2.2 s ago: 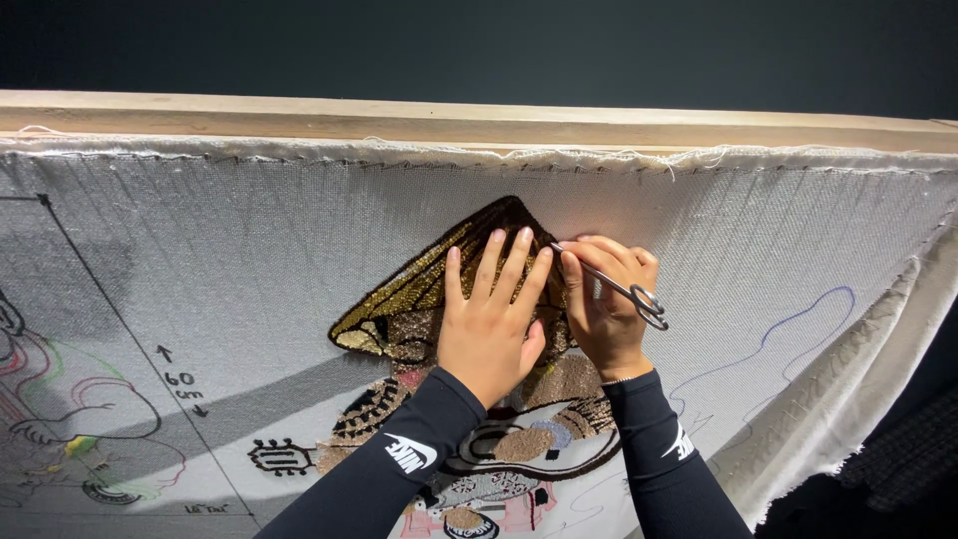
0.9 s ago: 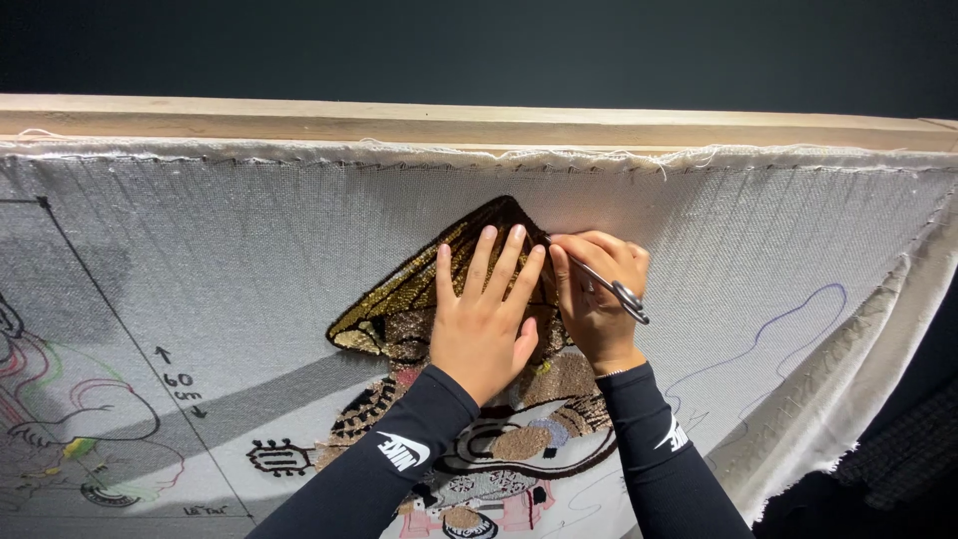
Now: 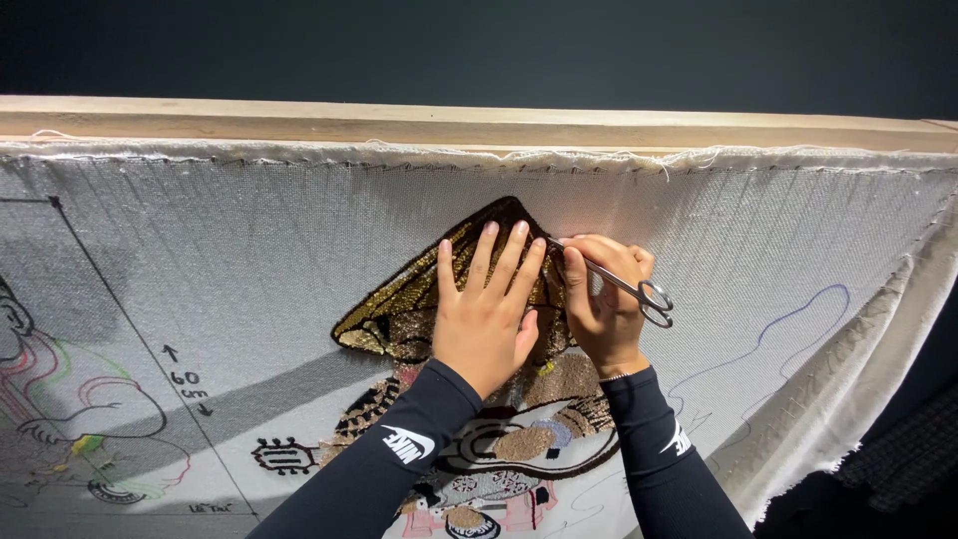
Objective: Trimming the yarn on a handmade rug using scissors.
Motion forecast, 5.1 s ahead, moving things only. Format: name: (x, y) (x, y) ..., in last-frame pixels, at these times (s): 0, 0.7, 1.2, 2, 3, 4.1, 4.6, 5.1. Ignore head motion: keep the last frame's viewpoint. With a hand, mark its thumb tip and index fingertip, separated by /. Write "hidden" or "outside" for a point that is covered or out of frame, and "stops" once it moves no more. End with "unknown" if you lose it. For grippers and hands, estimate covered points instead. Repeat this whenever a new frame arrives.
small metal scissors: (617, 281) (670, 294) (640, 312) (615, 293) (615, 287) (603, 297) (609, 292) (609, 289)
right hand: (571, 252)/(568, 244) (617, 264)/(614, 255) (588, 278)/(586, 268) (565, 264)/(566, 255) (566, 262)/(567, 252) (557, 259)/(561, 253) stops

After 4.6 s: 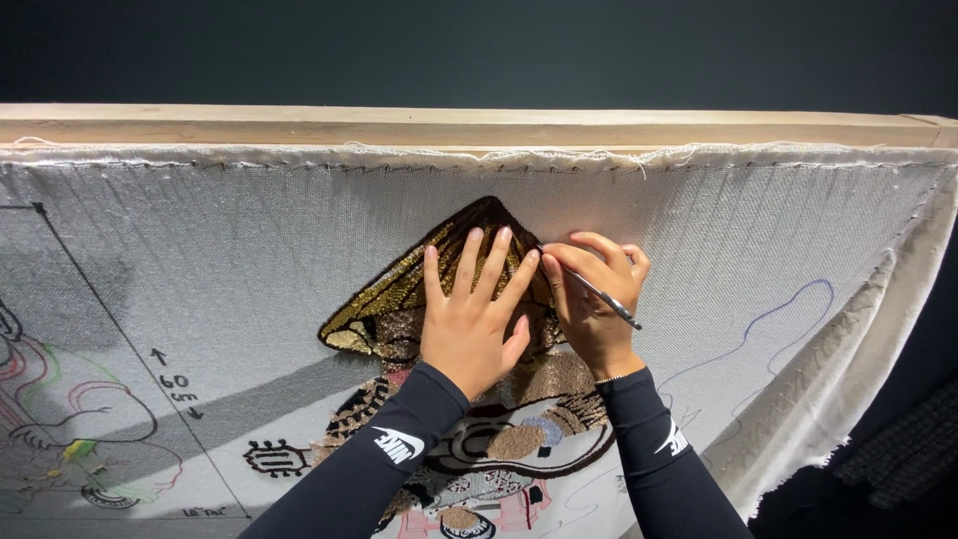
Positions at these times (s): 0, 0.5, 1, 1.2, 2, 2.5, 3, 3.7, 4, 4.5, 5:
small metal scissors: (594, 290) (594, 288) (620, 305) (620, 301) (609, 299) (618, 308) (601, 303) (598, 304) (622, 302) (606, 299) (588, 303)
right hand: (546, 256)/(547, 250) (545, 254)/(547, 249) (570, 274)/(569, 266) (570, 273)/(568, 265) (563, 271)/(564, 265) (570, 278)/(569, 269) (554, 272)/(556, 266) (547, 271)/(551, 262) (569, 277)/(570, 268) (560, 270)/(562, 265) (547, 270)/(552, 263)

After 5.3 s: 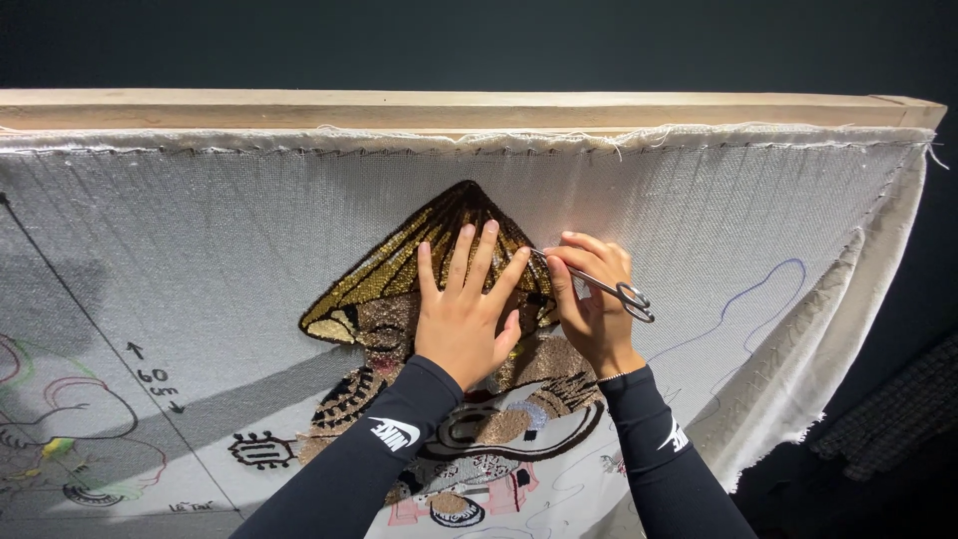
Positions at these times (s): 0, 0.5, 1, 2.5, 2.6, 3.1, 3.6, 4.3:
small metal scissors: (599, 284) (593, 277) (595, 280) (622, 282) (617, 282) (602, 278) (607, 285) (596, 282)

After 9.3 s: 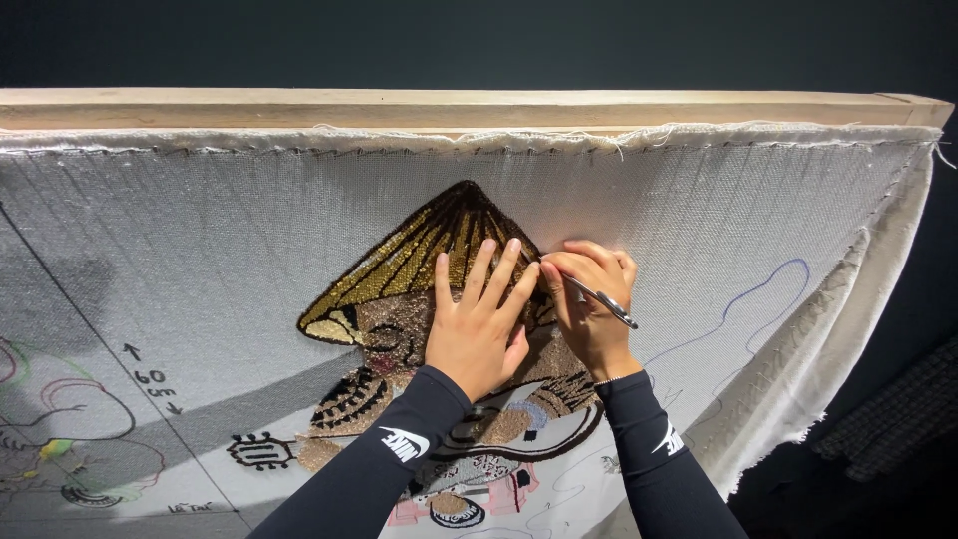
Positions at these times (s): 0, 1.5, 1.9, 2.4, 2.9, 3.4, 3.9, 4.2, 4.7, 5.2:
small metal scissors: (593, 293) (590, 302) (610, 297) (600, 297) (613, 297) (616, 297) (624, 295) (601, 293) (601, 293) (594, 291)
right hand: (547, 265)/(548, 262) (543, 267)/(545, 265) (560, 272)/(558, 269) (548, 265)/(550, 263) (562, 272)/(558, 270) (561, 272)/(560, 269) (568, 267)/(563, 264) (552, 259)/(552, 257) (550, 265)/(550, 262) (544, 261)/(546, 259)

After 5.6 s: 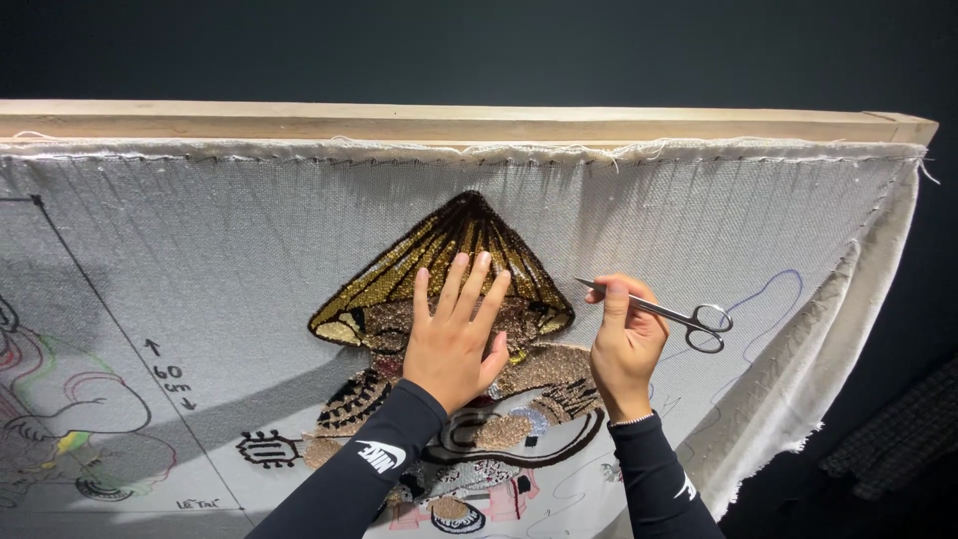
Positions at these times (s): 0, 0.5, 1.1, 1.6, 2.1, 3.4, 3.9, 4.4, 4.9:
small metal scissors: (659, 310) (593, 342) (554, 326) (472, 317) (457, 305) (449, 300) (453, 298) (455, 310) (461, 304)
left hand: (501, 336)/(505, 272) (522, 359)/(522, 320) (460, 346)/(452, 322) (395, 311)/(369, 244) (395, 317)/(374, 247) (400, 338)/(402, 272) stops
right hand: (613, 288)/(597, 283) (557, 341)/(553, 330) (512, 332)/(506, 317) (435, 302)/(436, 282) (423, 290)/(422, 275) (414, 284)/(409, 269) (418, 281)/(415, 268) stops

